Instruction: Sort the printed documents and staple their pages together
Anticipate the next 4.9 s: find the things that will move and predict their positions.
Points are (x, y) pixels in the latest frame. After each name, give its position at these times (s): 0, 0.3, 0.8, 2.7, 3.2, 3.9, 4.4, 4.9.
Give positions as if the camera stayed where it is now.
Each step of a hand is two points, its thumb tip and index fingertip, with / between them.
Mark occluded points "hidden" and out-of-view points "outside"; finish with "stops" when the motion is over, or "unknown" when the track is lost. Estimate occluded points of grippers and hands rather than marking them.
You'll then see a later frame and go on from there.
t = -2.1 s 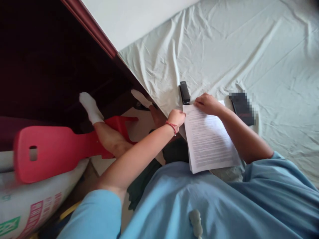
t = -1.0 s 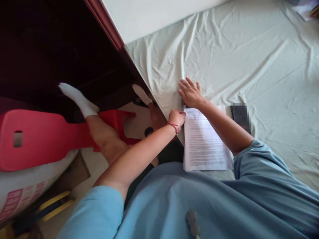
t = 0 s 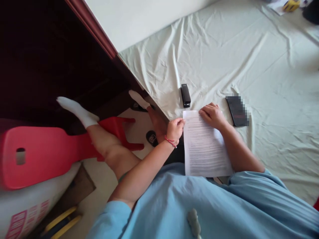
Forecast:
stack of printed pages: (205, 144) (198, 134) (192, 136) (188, 135) (189, 133) (194, 142) (193, 140) (194, 138)
left hand: (186, 120)/(187, 123) (186, 131)/(186, 131) (179, 141)/(182, 141) (186, 152)/(184, 139) (181, 147)/(181, 140) (184, 149)/(183, 139) (181, 145)/(182, 146) (177, 142)/(181, 144)
right hand: (200, 111)/(202, 117) (201, 102)/(203, 108) (210, 99)/(208, 109) unknown

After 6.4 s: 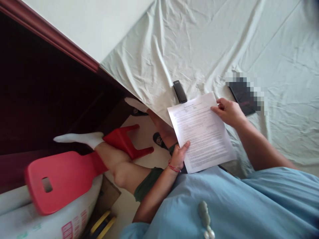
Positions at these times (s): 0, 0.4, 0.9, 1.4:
left hand: (191, 142)/(193, 141) (187, 143)/(184, 150) (189, 142)/(187, 151) (190, 142)/(188, 152)
right hand: (212, 108)/(214, 108) (213, 105)/(219, 108) (217, 114)/(221, 116) (220, 116)/(227, 123)

